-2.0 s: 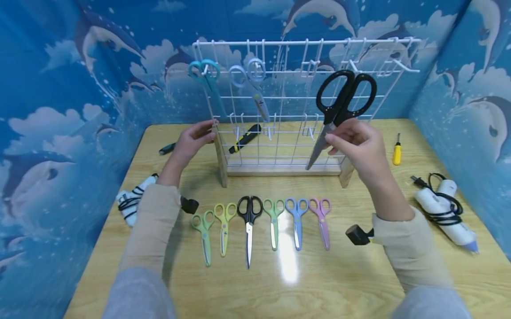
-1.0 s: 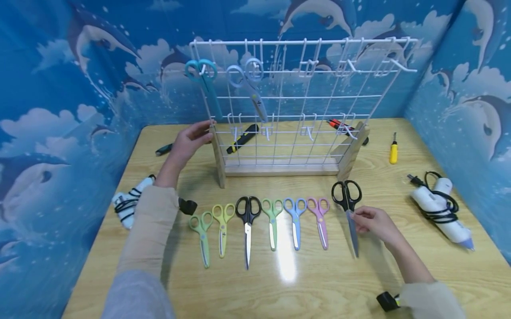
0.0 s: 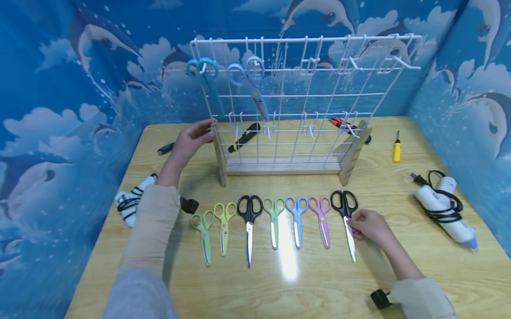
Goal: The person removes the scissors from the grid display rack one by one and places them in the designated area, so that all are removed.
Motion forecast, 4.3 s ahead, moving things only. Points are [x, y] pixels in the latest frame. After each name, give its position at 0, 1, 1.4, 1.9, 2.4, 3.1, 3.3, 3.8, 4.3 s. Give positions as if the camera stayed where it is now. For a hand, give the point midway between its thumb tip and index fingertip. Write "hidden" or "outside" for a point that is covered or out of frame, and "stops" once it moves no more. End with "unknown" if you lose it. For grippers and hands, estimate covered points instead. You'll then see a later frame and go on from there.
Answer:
light blue scissors: [253, 87] [253, 87] [253, 87] [249, 91] [248, 89] [324, 136] [348, 160] [385, 203] [379, 214]
right hand: [349, 223] [293, 126] [265, 99] [252, 98] [251, 101] [324, 150] [350, 171] [386, 206] [380, 217]

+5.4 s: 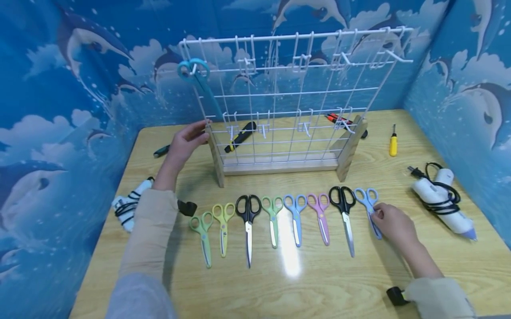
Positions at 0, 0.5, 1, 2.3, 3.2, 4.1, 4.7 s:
teal scissors: [202, 84] [202, 84] [202, 84] [195, 93] [329, 133] [402, 202] [396, 206]
right hand: [374, 211] [338, 182] [247, 137] [198, 104] [331, 145] [405, 203] [399, 208]

